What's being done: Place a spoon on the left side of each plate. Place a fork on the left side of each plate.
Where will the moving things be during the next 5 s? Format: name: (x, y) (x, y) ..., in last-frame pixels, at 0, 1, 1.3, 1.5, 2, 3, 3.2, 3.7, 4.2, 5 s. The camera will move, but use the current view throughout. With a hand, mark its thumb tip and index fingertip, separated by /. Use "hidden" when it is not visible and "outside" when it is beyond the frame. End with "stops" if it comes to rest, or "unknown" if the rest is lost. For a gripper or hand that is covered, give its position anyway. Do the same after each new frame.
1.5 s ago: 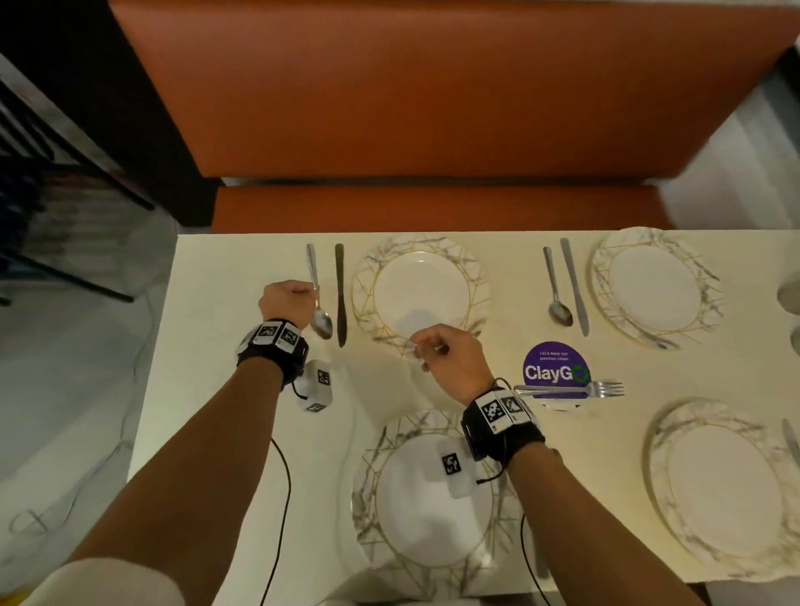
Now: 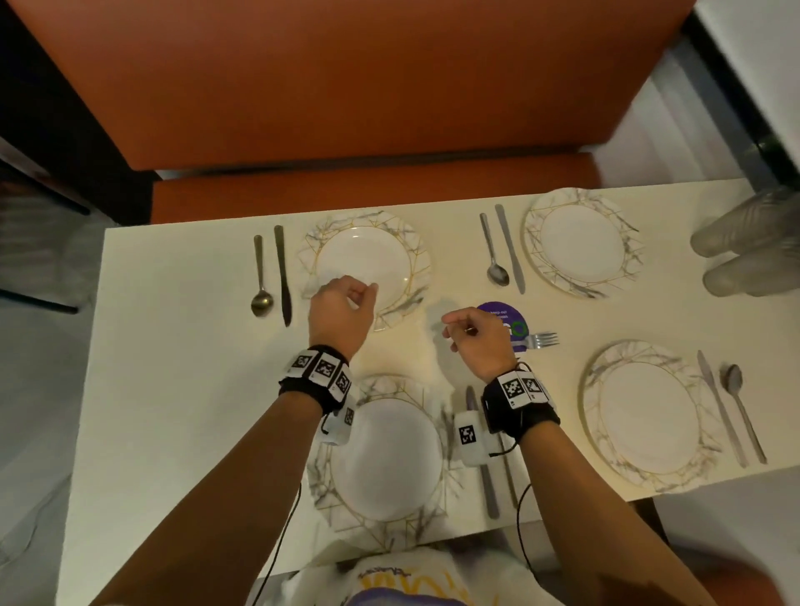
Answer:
bunch of metal forks: (530, 341) (528, 338) (543, 317) (542, 310) (432, 398) (386, 450) (388, 451) (389, 453) (451, 444) (633, 395)
left hand: (374, 286)/(368, 295) (509, 349)/(510, 345) (522, 337)/(527, 327) (529, 344)/(533, 336) (427, 421)/(422, 413) (278, 485)/(292, 477) (279, 489)/(292, 482) (281, 489)/(289, 484) (432, 426)/(434, 447) (560, 405)/(570, 412)
right hand: (455, 327)/(444, 321) (562, 325)/(552, 326) (567, 294)/(567, 288) (548, 319)/(536, 315) (430, 388)/(427, 387) (381, 436)/(378, 439) (383, 438)/(380, 443) (388, 442)/(383, 447) (444, 432)/(445, 436) (633, 380)/(626, 379)

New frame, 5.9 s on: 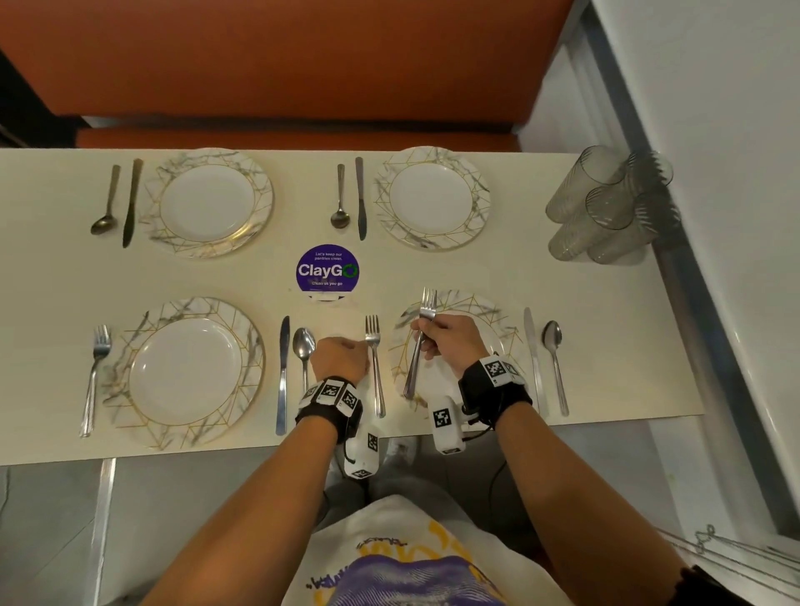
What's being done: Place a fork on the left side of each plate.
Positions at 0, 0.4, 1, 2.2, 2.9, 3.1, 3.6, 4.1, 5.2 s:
metal fork: (376, 362) (377, 379) stops
metal fork: hidden hidden hidden (501, 214) (495, 206) (494, 200) (499, 191) stops
bunch of metal forks: (419, 341) (401, 324) (355, 295) hidden hidden hidden hidden hidden hidden
metal fork: hidden hidden hidden (436, 237) (436, 240) (433, 246) (434, 242) (405, 237) (281, 205)
left hand: (365, 340)/(366, 356) (393, 346)/(393, 345) (331, 281)/(332, 279) (439, 225)/(443, 226) (435, 231)/(440, 223) (429, 232)/(428, 226) (430, 228)/(431, 227) (396, 218)/(395, 217) (231, 268)/(239, 267)
right hand: (422, 323)/(414, 327) (400, 313)/(399, 321) (376, 308)/(375, 305) (503, 219)/(502, 220) (503, 215)/(502, 218) (499, 207)/(498, 211) (509, 194)/(506, 191) (412, 243)/(408, 242) (288, 212)/(289, 220)

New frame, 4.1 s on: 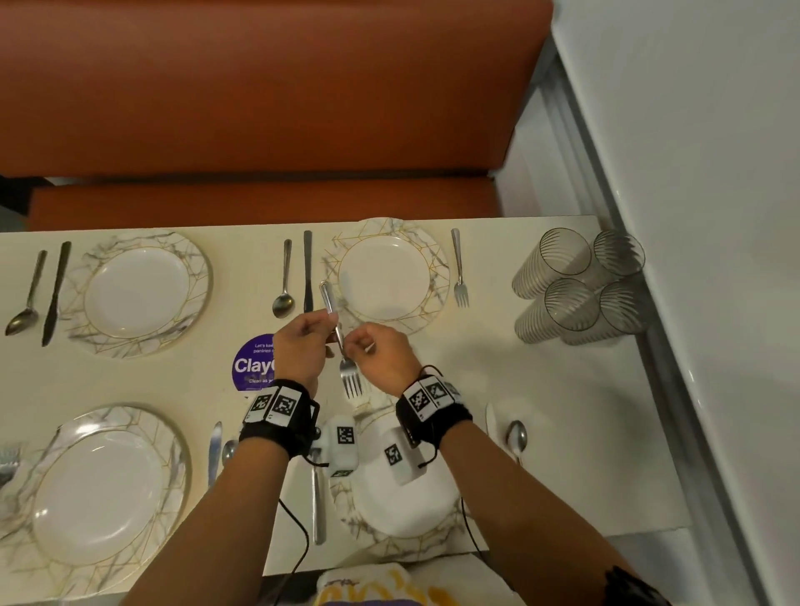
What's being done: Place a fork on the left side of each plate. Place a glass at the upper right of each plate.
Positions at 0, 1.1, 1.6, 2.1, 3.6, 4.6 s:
metal fork: (341, 342) (218, 294) (221, 283) stops
ribbed drinking glass: (558, 311) (558, 311) (558, 311) (558, 311) (559, 308) (351, 319)
ribbed drinking glass: (610, 311) hidden hidden hidden (607, 315) (413, 329)
left hand: (333, 318)/(333, 316) (152, 375)/(161, 373) (156, 371)/(167, 368) (151, 370)/(162, 368) (569, 340)/(617, 275) (357, 346)/(333, 282)
right hand: (351, 346)/(347, 344) (225, 299)/(227, 307) (223, 288)/(235, 295) (223, 292)/(235, 299) (611, 343)/(620, 282) (411, 357)/(426, 283)

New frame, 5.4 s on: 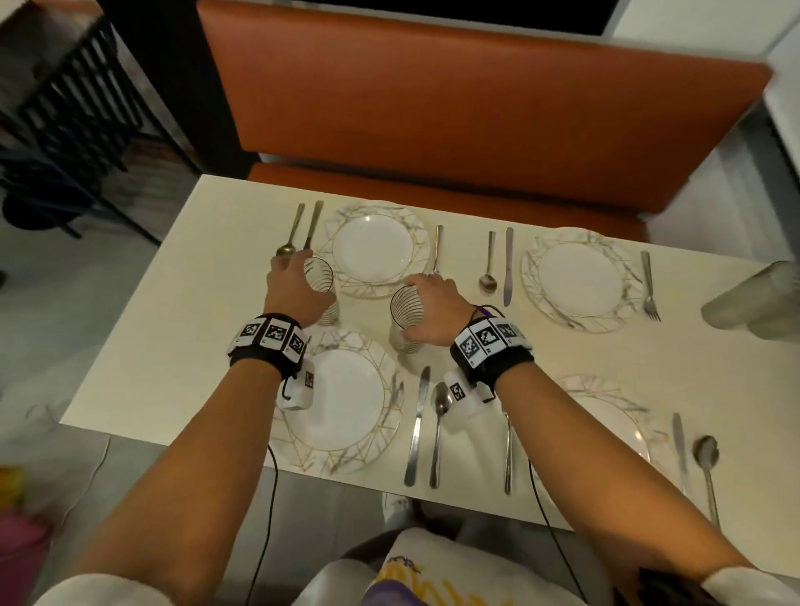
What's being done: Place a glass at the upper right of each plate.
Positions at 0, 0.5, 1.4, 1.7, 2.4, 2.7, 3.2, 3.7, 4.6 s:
ribbed drinking glass: (749, 296) (749, 296) (749, 296) (749, 296) (763, 295) (756, 296) (662, 298) (567, 313) (543, 315)
ribbed drinking glass: (779, 317) (779, 317) (779, 317) (779, 317) (762, 305) (759, 305) (698, 315) (623, 340) (647, 366)
left hand: (330, 298)/(309, 258) (319, 289)/(298, 248) (522, 273)/(518, 251) (712, 295)/(711, 283) outside (790, 308)/outside (732, 309)/(701, 258) (618, 330)/(595, 281) (588, 334)/(565, 284)
right hand: (403, 337)/(410, 284) (400, 346)/(411, 294) (579, 311)/(580, 295) (765, 323)/(762, 309) outside outside (762, 323)/(799, 283) (663, 359)/(694, 315) (677, 365)/(705, 342)

